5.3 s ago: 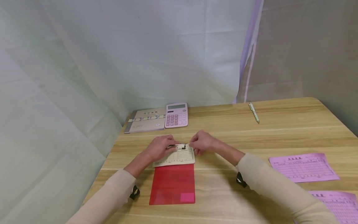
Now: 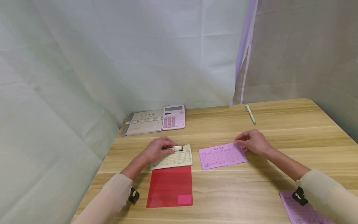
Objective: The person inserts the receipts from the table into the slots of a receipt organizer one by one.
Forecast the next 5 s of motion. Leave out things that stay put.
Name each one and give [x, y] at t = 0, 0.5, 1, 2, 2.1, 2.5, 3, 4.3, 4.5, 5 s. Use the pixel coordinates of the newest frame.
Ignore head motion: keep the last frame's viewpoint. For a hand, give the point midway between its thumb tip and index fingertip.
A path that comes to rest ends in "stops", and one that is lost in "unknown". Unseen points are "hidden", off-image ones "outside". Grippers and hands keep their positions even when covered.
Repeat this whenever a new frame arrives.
pink receipt: [223, 155] [221, 155] [197, 152] [181, 162] [178, 162] [175, 164] [174, 164] [171, 159] stops
right hand: [230, 144] [228, 142] [207, 139] [186, 147] [184, 147] [181, 150] stops

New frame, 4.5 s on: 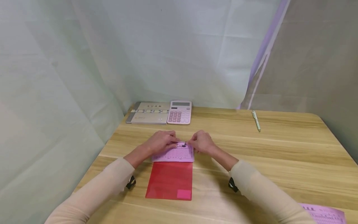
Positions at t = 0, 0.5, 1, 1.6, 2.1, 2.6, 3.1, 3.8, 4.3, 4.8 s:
pink receipt: [174, 154] [176, 153] [177, 152] [178, 151] [180, 151] [183, 150] stops
pink receipt: [324, 215] [324, 215] [324, 215] [324, 215] [324, 215] [324, 215] [324, 215] [324, 215] [308, 202] [303, 198]
right hand: [183, 144] [185, 145] [184, 145] [184, 145] [186, 144] [213, 139] [271, 155] unknown

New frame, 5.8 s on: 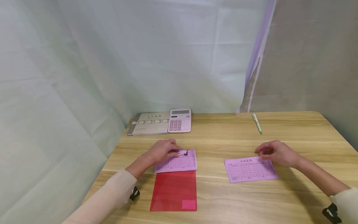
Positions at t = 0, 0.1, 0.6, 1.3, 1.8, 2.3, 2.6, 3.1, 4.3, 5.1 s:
pink receipt: [251, 169] [251, 169] [250, 166] [233, 157] [199, 166] [195, 167] [191, 167] [181, 168] [177, 162] [176, 162]
right hand: [252, 157] [255, 158] [256, 156] [241, 147] [207, 155] [202, 155] [197, 154] [188, 154] stops

